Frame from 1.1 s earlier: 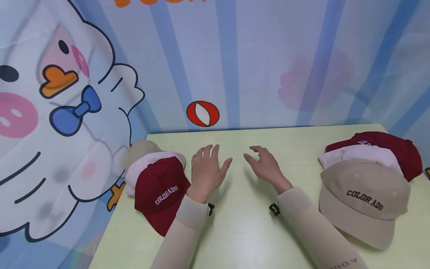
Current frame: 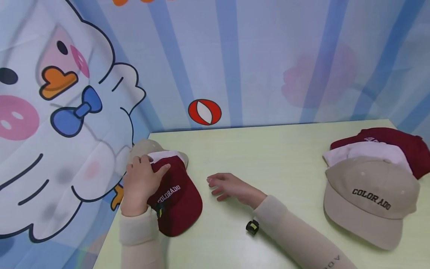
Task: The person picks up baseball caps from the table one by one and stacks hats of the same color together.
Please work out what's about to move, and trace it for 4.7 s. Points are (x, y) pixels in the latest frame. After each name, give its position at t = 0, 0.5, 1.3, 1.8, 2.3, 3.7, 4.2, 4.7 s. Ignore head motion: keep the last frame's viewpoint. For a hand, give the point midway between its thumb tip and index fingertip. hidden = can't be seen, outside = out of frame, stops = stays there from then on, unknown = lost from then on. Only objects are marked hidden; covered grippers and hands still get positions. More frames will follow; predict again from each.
dark red Colorado cap: (171, 194) (171, 194) (171, 191) (174, 189) (180, 187) (210, 180) (216, 172) (220, 164)
left hand: (164, 161) (158, 168) (156, 163) (167, 158) (182, 153) (214, 148) (219, 140) (216, 133)
right hand: (209, 177) (199, 185) (197, 186) (198, 186) (201, 182) (222, 148) (227, 145) (232, 138)

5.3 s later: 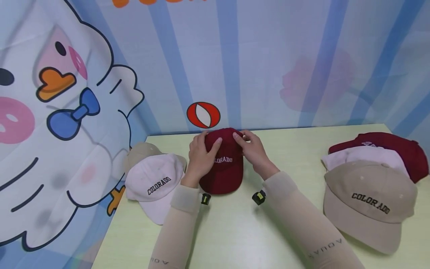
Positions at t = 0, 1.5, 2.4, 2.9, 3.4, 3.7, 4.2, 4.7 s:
dark red Colorado cap: (222, 161) (221, 151) stops
left hand: (214, 135) (212, 138) (212, 138) (202, 138) (184, 144) (171, 149) (155, 157) (150, 160)
right hand: (232, 135) (233, 129) (234, 132) (224, 135) (209, 151) (200, 165) (192, 178) (188, 185)

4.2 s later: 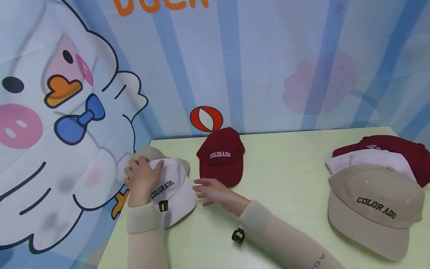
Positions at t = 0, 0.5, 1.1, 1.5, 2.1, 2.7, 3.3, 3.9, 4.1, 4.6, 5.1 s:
white Colorado cap: (168, 190) (168, 190) (168, 191) (169, 191) (179, 188) (202, 189) (218, 181) (223, 178) (227, 177) (239, 169) (249, 162)
left hand: (159, 160) (153, 163) (157, 159) (161, 156) (178, 154) (206, 156) (216, 150) (214, 147) (216, 147) (223, 143) (228, 142)
right hand: (195, 181) (190, 189) (190, 190) (192, 186) (197, 161) (209, 160) (221, 155) (228, 151) (233, 149) (248, 143) (261, 137)

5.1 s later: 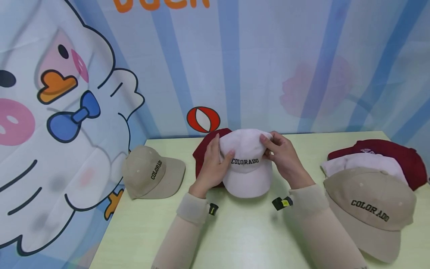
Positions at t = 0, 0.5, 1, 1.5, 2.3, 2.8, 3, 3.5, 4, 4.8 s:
white Colorado cap: (246, 163) (257, 158) (264, 155) stops
left hand: (225, 143) (235, 146) (245, 151) (255, 159) (260, 166) (262, 168) (265, 169) (283, 174) (301, 187) (313, 203)
right hand: (258, 138) (271, 134) (279, 132) (280, 134) (280, 135) (283, 135) (282, 134) (287, 137) (313, 152) (359, 167)

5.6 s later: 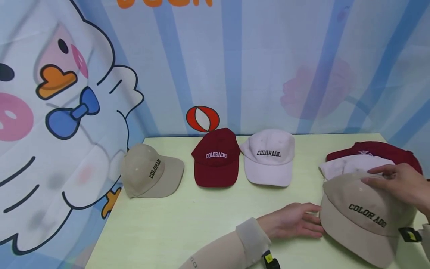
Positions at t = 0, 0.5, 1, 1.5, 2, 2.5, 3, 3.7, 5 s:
beige Colorado cap: (365, 215) (359, 213) (350, 211) (332, 206) (301, 211) (277, 214) (262, 214) (245, 212) (242, 209)
left hand: (313, 203) (304, 199) (300, 201) (284, 186) (268, 160) (265, 168) (252, 173) (235, 177) (233, 166)
right hand: (355, 172) (345, 166) (330, 162) (313, 161) (282, 167) (260, 171) (250, 171) (254, 170) (254, 166)

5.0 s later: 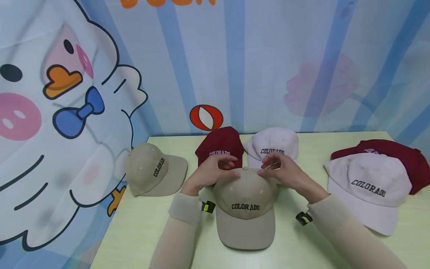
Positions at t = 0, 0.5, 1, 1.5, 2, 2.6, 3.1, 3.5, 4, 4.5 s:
white Colorado cap: (369, 189) (369, 189) (369, 189) (369, 189) (369, 189) (369, 189) (361, 190) (358, 191) (348, 185) (335, 174)
left hand: (236, 165) (258, 153) (286, 164) (308, 179) (323, 192) (327, 195) (327, 194) (326, 195) (315, 188) (305, 158)
right hand: (257, 165) (277, 160) (309, 161) (339, 162) (362, 155) (370, 156) (369, 157) (359, 155) (349, 152) (338, 140)

